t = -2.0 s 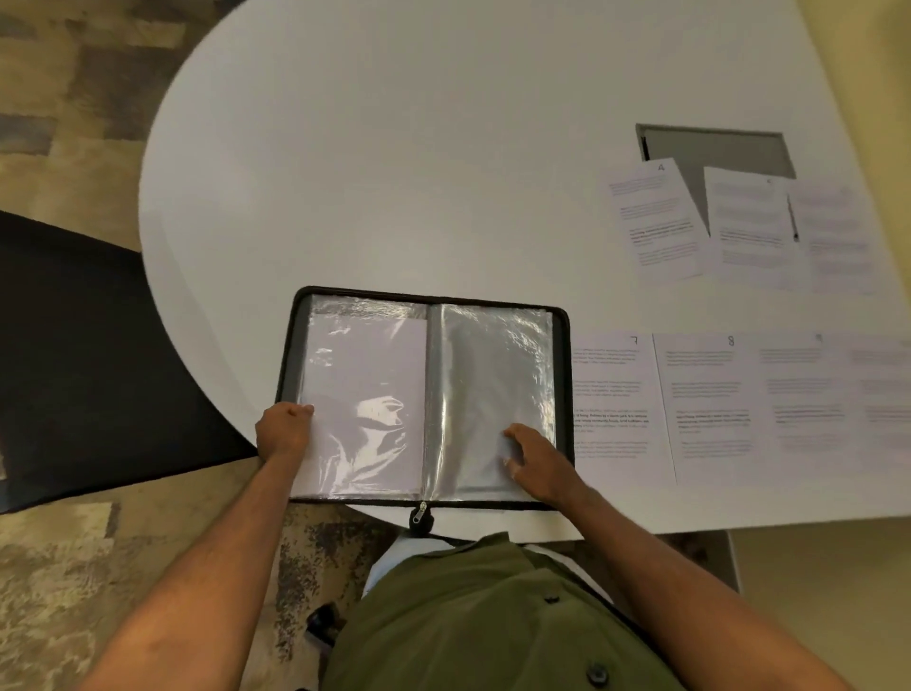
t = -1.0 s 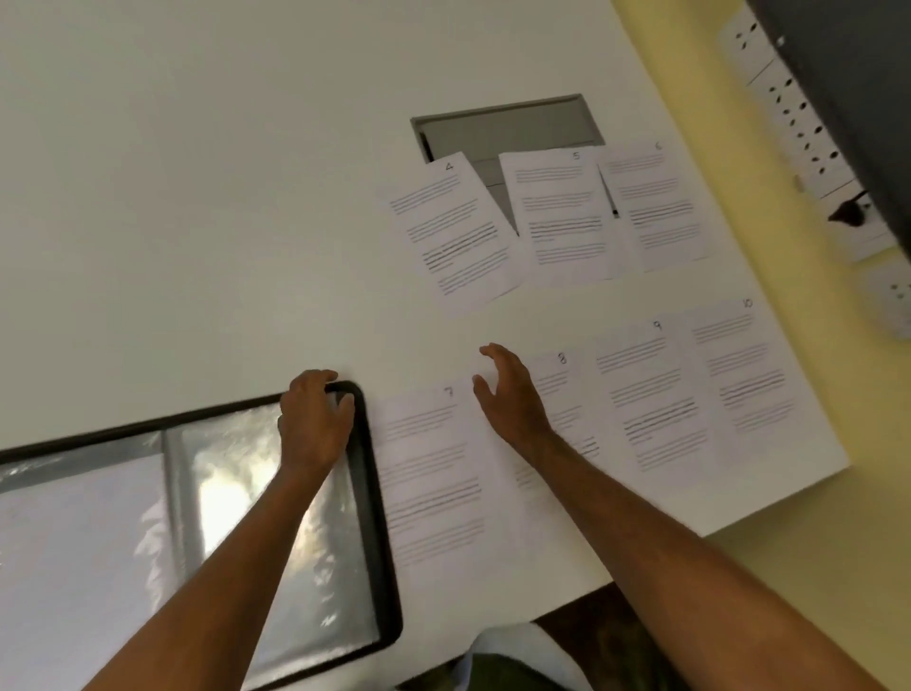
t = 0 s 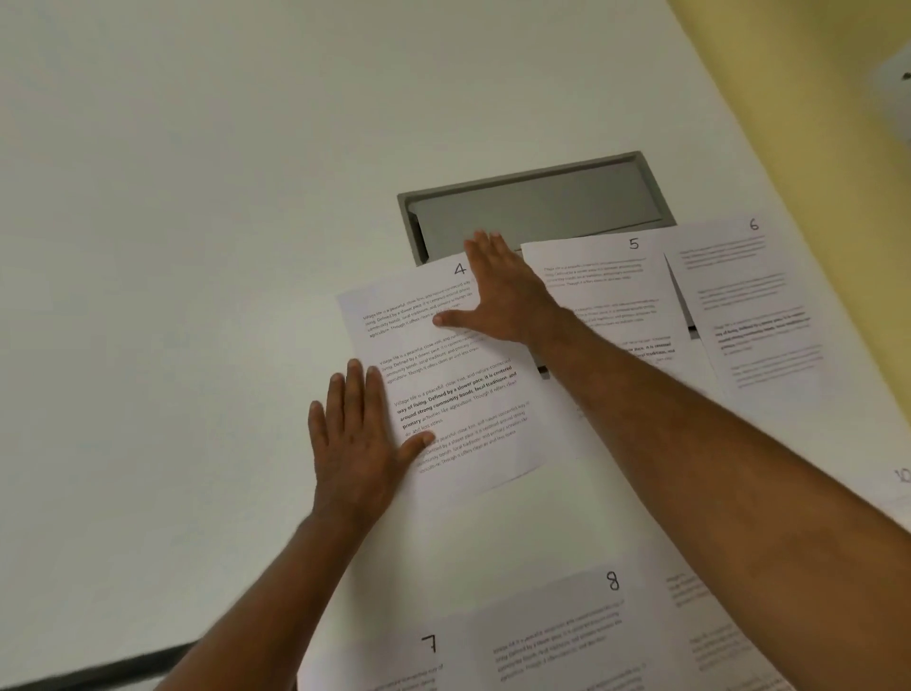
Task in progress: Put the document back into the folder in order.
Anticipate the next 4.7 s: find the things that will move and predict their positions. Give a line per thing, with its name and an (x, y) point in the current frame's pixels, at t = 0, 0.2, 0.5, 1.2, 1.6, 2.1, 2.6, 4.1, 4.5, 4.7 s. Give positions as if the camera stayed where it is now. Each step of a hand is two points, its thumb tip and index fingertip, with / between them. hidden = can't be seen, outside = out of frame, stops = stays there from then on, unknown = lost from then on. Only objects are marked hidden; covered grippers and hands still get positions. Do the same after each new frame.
printed sheet numbered 4: (441, 378) (446, 378) (433, 382) (382, 614) outside outside outside (199, 479) (152, 507) (151, 516)
black zip folder with clear sleeves: (107, 678) (107, 678) (107, 678) (107, 678) (107, 678) (107, 678) outside outside outside outside
left hand: (427, 428)/(362, 369) (426, 429)/(367, 370) (408, 445)/(363, 397) (278, 690)/(324, 674) outside outside outside outside outside outside
right hand: (436, 318)/(473, 238) (430, 334)/(465, 255) (447, 363)/(489, 294) outside/(379, 610) outside outside outside (191, 591)/(231, 557) (158, 596)/(190, 561) (159, 602)/(189, 566)

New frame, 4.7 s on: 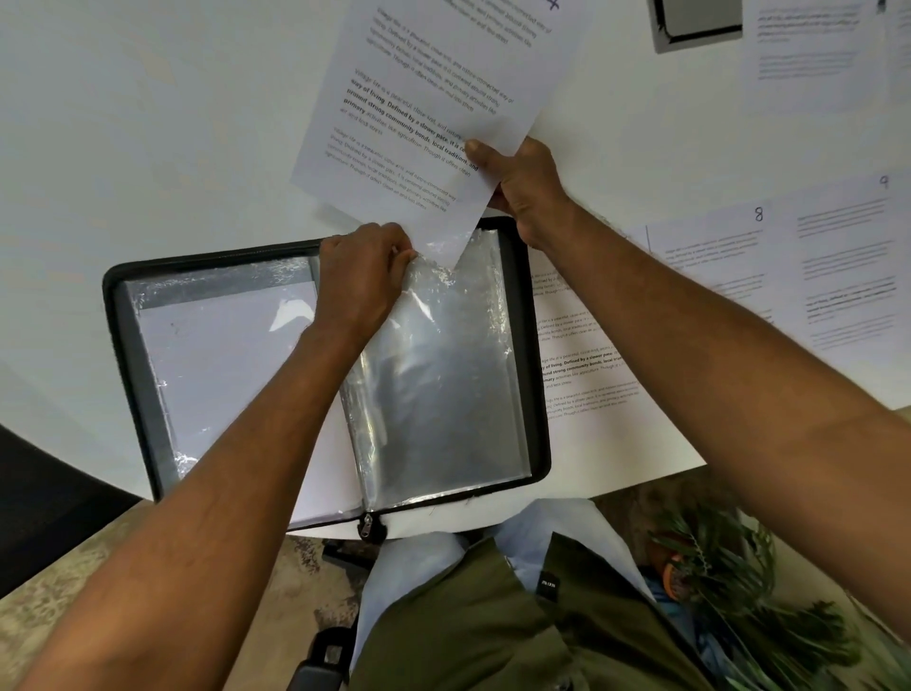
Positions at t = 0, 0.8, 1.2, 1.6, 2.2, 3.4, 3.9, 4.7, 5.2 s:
printed sheet numbered 4: (438, 97) (414, 135) (411, 137) (412, 134) (411, 125) (393, 195) (400, 228) (411, 285) (416, 330)
left hand: (410, 247)/(408, 252) (408, 245)/(403, 247) (355, 249)/(360, 252) (349, 248)/(341, 247) (331, 230)/(325, 235) (335, 219)/(315, 232) (332, 219)/(317, 234) (335, 225)/(327, 233) (338, 229)/(338, 229)
right hand: (466, 153)/(471, 143) (455, 178)/(456, 161) (451, 179)/(453, 161) (452, 174)/(452, 155) (458, 162)/(454, 148) (439, 175)/(440, 174) (434, 173)/(433, 168) (431, 177)/(414, 161) (433, 221)/(414, 213)

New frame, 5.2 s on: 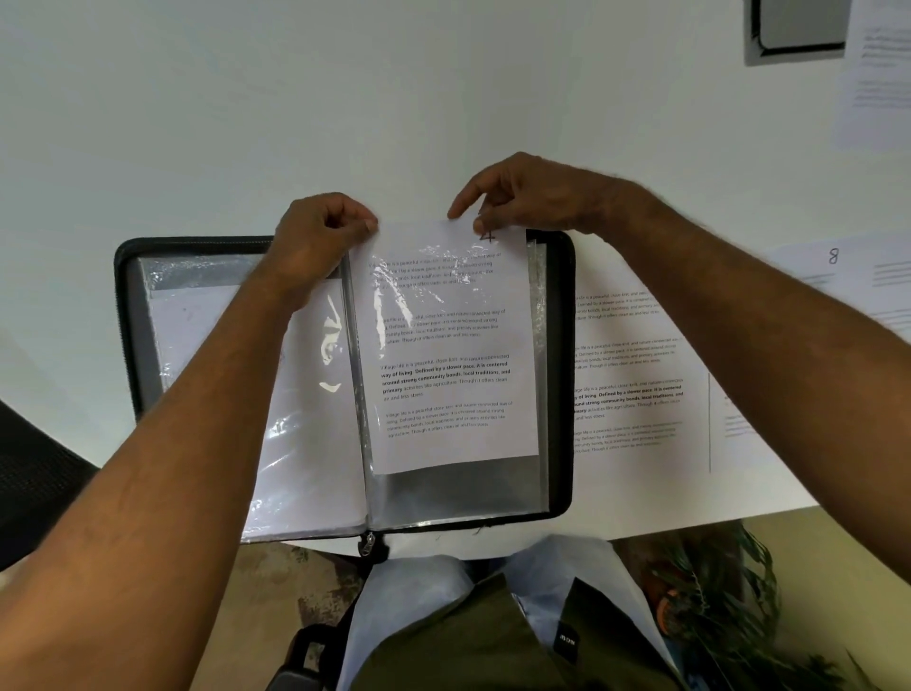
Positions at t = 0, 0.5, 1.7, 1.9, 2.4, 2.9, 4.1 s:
printed sheet numbered 4: (446, 345) (444, 393) (444, 401) (435, 402) (290, 440) (274, 412) (257, 409)
black zip folder with clear sleeves: (356, 385) (356, 388) (365, 368) (365, 372) (371, 365) (379, 344) (302, 351)
left hand: (373, 226)/(374, 226) (400, 259)/(383, 258) (385, 484)/(368, 438) (371, 465)/(363, 439) (201, 447)/(255, 417) (191, 469)/(208, 476) (617, 340)/(604, 286)
right hand: (480, 229)/(459, 218) (459, 264)/(457, 274) (486, 436)/(487, 441) (453, 444)/(447, 449) (252, 506)/(251, 493) (317, 540)/(319, 495) (759, 334)/(773, 300)

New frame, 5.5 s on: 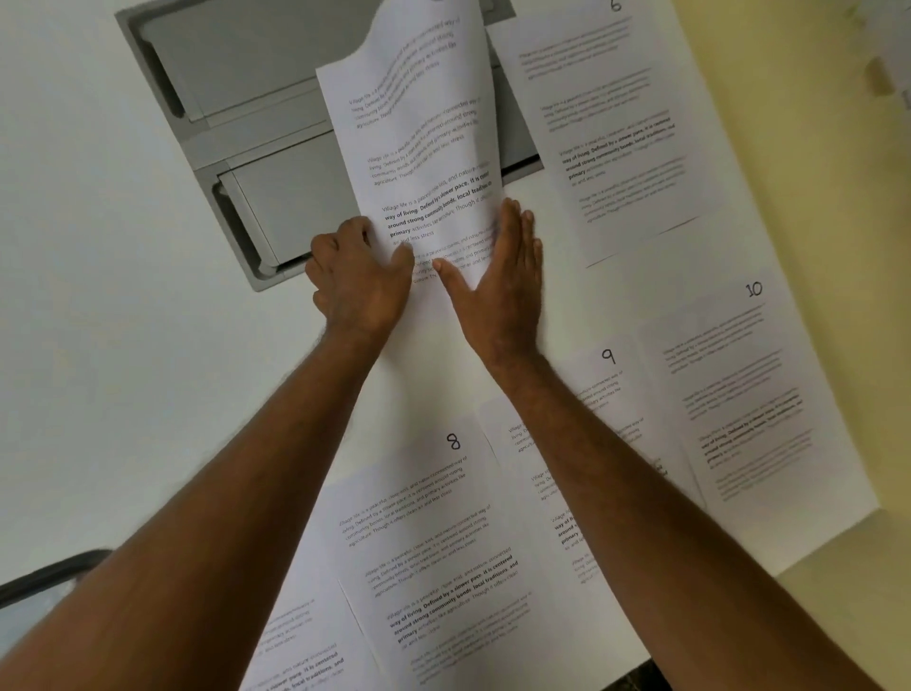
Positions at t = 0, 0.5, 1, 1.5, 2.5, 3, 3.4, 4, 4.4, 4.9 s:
printed sheet numbered 5: (420, 157) (391, 156) (296, 324) (96, 541) (178, 552) (125, 461) (128, 383) (54, 361) (32, 365) (27, 400)
black zip folder with clear sleeves: (36, 591) (36, 591) (36, 591) (36, 591) (91, 630) (58, 677) (46, 688) outside outside outside
left hand: (405, 240)/(368, 222) (377, 272)/(366, 263) (193, 546)/(206, 514) outside outside outside outside outside outside outside
right hand: (437, 260)/(512, 210) (418, 285)/(441, 243) (321, 482)/(348, 411) outside outside outside/(14, 626) outside/(61, 524) outside outside outside

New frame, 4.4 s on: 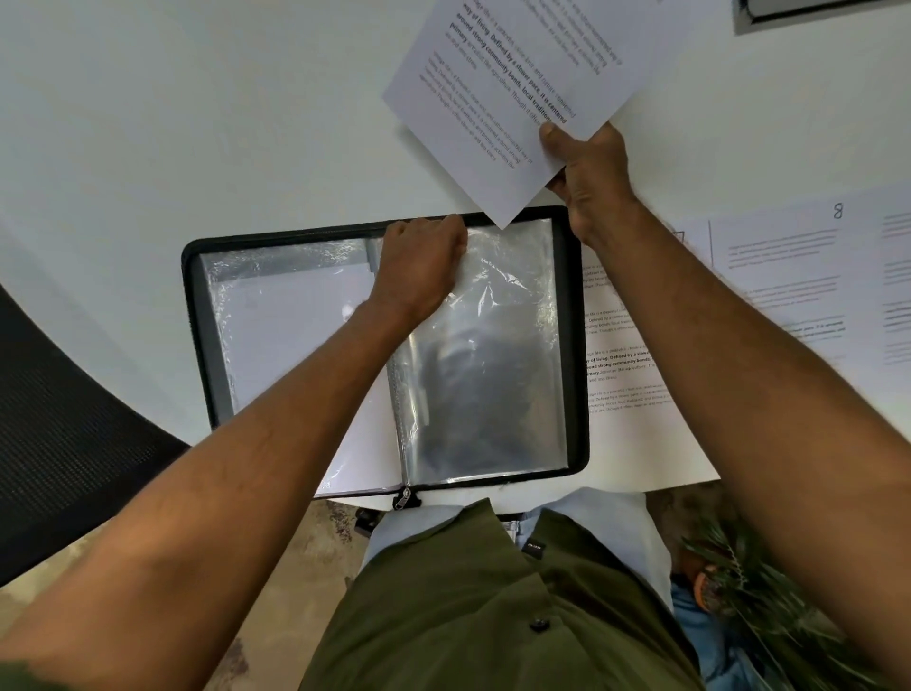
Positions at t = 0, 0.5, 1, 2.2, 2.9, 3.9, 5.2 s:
printed sheet numbered 5: (538, 60) (507, 91) (482, 115) (451, 179) (462, 246) (463, 320) (464, 378)
left hand: (448, 245)/(455, 247) (457, 229)/(455, 235) (443, 228)/(445, 233) (381, 203)/(380, 216) (393, 212)/(372, 224) (403, 224)/(404, 226) (422, 324)/(385, 268)
right hand: (540, 135)/(552, 115) (524, 166)/(527, 143) (517, 183)/(511, 161) (496, 192)/(492, 171) (493, 160)/(495, 161) (494, 208)/(477, 214) (511, 296)/(550, 246)

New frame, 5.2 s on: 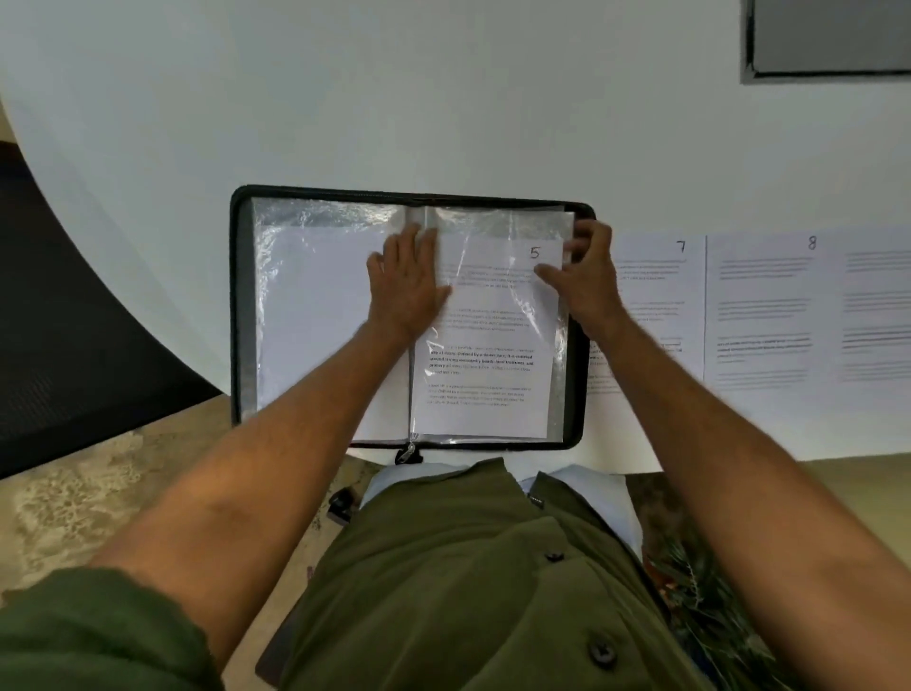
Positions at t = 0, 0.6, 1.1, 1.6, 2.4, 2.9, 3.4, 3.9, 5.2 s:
printed sheet numbered 5: (487, 336) (471, 360) (353, 379) (334, 354) (345, 350) hidden hidden hidden hidden
black zip folder with clear sleeves: (416, 321) (410, 317) (414, 315) (421, 305) (375, 309) stops
left hand: (448, 291)/(422, 235) (444, 345)/(440, 344) (296, 308)/(348, 314) (291, 382)/(258, 367) (558, 355)/(557, 306) (757, 273)/(756, 222) outside outside (910, 197)/(893, 186)
right hand: (535, 272)/(573, 233) (488, 342)/(479, 342) (343, 392)/(339, 374) (369, 425)/(364, 394) (649, 355)/(673, 320) (866, 289)/(897, 263) outside outside outside

